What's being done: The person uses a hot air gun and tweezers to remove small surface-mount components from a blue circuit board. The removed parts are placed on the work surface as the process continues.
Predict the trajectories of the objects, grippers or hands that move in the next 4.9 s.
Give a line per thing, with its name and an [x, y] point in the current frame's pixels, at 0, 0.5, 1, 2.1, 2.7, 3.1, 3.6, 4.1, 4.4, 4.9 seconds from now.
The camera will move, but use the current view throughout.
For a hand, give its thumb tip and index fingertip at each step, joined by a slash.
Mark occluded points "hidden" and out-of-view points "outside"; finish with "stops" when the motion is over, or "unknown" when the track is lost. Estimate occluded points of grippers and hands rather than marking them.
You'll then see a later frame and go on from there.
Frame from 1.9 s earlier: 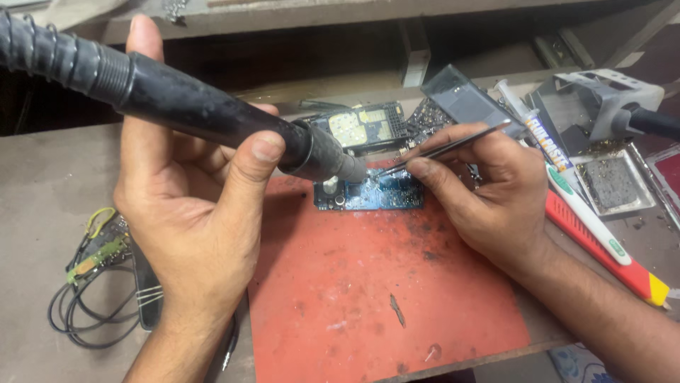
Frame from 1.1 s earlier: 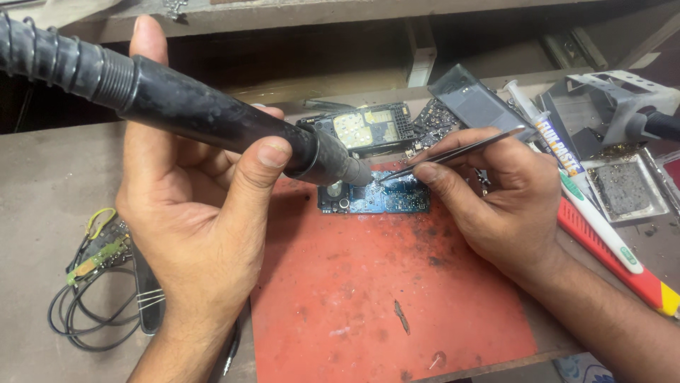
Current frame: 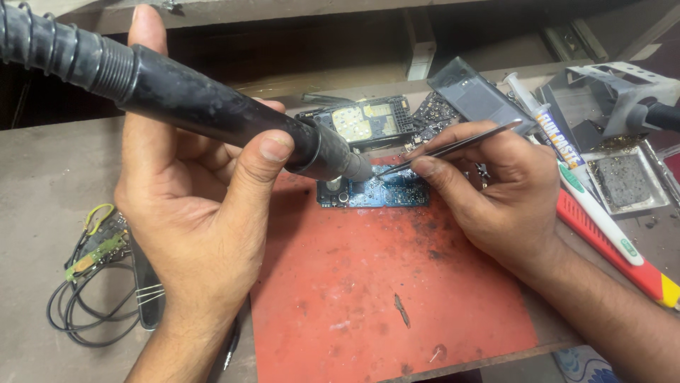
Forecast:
left hand: [285, 127]/[146, 24] [281, 132]/[145, 34] [281, 129]/[142, 27] [284, 131]/[138, 30] [285, 130]/[139, 30] [285, 130]/[138, 30] [274, 133]/[141, 39] [289, 130]/[138, 26] [287, 130]/[136, 25] [289, 131]/[140, 31]

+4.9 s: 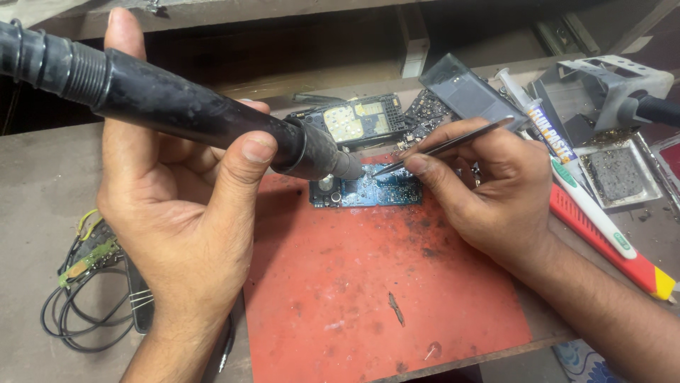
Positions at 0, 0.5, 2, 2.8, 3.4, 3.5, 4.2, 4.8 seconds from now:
black hot air gun: [190, 110] [191, 112] [177, 112] stops
metal tweezers: [443, 147] [453, 140] [472, 117] [474, 119] [472, 120] [471, 120] [482, 103] [468, 108]
left hand: [272, 134]/[120, 36] [272, 132]/[119, 35] [251, 127]/[105, 58] [255, 120]/[107, 50] [256, 122]/[107, 47] [256, 124]/[104, 43] [254, 125]/[108, 56] [253, 120]/[108, 48]
right hand: [415, 157]/[422, 146] [419, 148]/[429, 133] [450, 133]/[456, 118] [449, 131]/[456, 118] [447, 134]/[454, 119] [448, 133]/[456, 122] [486, 96]/[479, 101] [492, 89]/[489, 96]

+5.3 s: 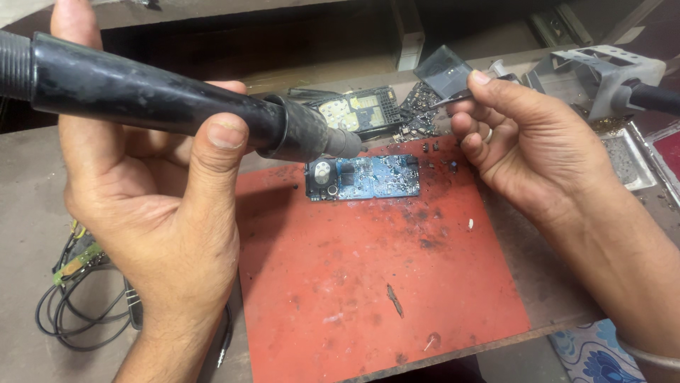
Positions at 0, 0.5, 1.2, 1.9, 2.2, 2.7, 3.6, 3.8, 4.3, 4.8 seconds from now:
metal tweezers: [462, 96] [461, 100] [435, 117] [434, 118] [434, 118] [431, 119] [431, 119] [431, 119] [431, 120] [436, 117]
left hand: [239, 109]/[76, 24] [239, 111]/[82, 34] [241, 116]/[89, 36] [252, 117]/[110, 33] [250, 113]/[111, 36] [249, 116]/[106, 30] [250, 114]/[101, 27] [247, 117]/[100, 31] stops
right hand: [481, 78]/[481, 84] [438, 117]/[444, 100] [413, 138]/[417, 119] [410, 136]/[414, 119] [409, 137]/[415, 119] [408, 137]/[412, 120] [408, 139]/[411, 120] [407, 139]/[411, 121] [407, 140]/[410, 121] [411, 134]/[417, 118]

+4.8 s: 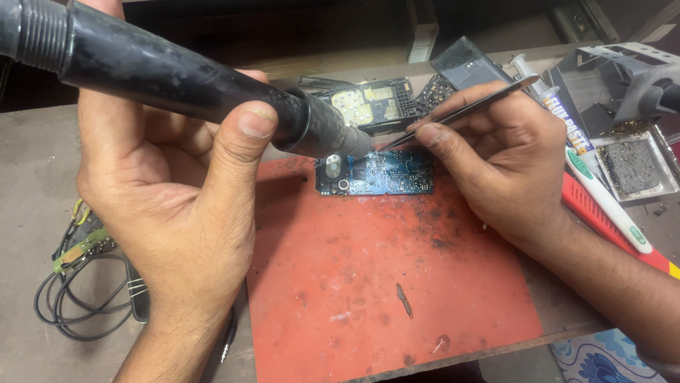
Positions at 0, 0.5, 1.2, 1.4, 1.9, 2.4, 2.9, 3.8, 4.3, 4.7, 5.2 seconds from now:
black hot air gun: [181, 80] [181, 80] [181, 80] [180, 80] [179, 80] [179, 80] [179, 80] [183, 82] [172, 81] [176, 81] [156, 83]
left hand: [266, 101]/[117, 14] [266, 101]/[124, 18] [265, 104]/[123, 21] [263, 103]/[119, 10] [265, 102]/[119, 7] [264, 100]/[122, 16] [264, 100]/[124, 16] [265, 107]/[122, 18] [262, 103]/[112, 18] [261, 105]/[119, 21] [250, 104]/[94, 16]

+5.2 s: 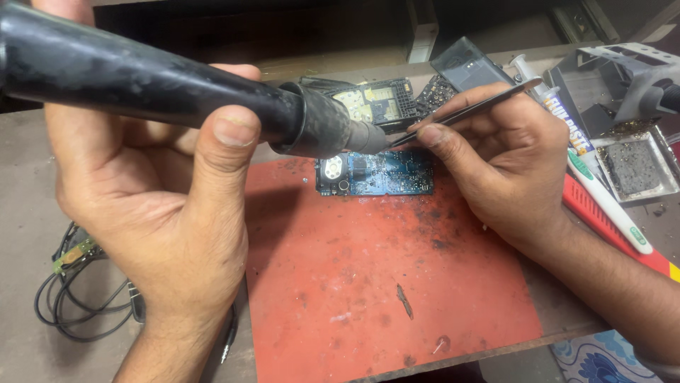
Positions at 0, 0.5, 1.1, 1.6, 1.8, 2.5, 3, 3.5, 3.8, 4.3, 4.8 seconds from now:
black hot air gun: [149, 83] [136, 78] [141, 79] [143, 79] [144, 82] [142, 80] stops
metal tweezers: [461, 114] [457, 119] [455, 119] [504, 94] [508, 93] [491, 107] [487, 104] [484, 105] [483, 105] [484, 104] [504, 88]
left hand: [244, 104]/[85, 14] [234, 107]/[75, 31] [240, 102]/[79, 21] [244, 101]/[80, 18] [246, 95]/[80, 15] [242, 100]/[76, 24] [243, 97]/[75, 17] [241, 105]/[75, 22] [238, 102]/[74, 23] [237, 102]/[67, 16] [242, 102]/[80, 25]
right hand: [433, 129]/[440, 112] [430, 134]/[437, 118] [429, 136]/[435, 120] [476, 110]/[489, 94] [478, 103]/[491, 97] [462, 122]/[469, 107] [458, 120]/[464, 102] [458, 121]/[462, 104] [458, 121]/[461, 104] [459, 119]/[463, 104] [488, 90]/[487, 86]

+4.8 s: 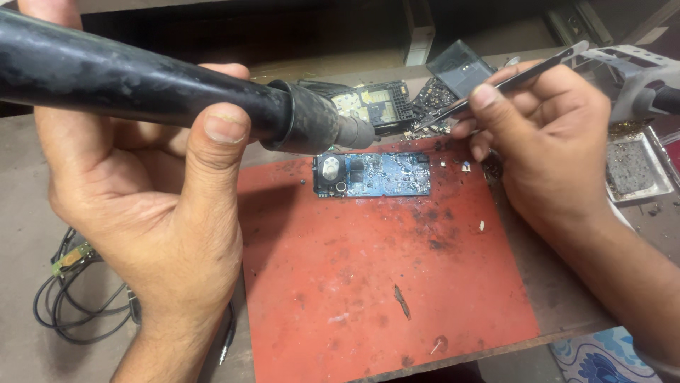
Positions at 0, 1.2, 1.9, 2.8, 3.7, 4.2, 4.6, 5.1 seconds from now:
metal tweezers: [497, 89] [529, 81] [500, 95] [534, 115] [534, 118] [540, 136] [538, 146] [537, 146]
right hand: [482, 91]/[481, 88] [504, 101]/[504, 98] [476, 119]/[487, 122] [510, 134]/[509, 123] [507, 137]/[508, 123] [509, 156]/[515, 142] [504, 163]/[507, 150] [505, 161]/[508, 148]

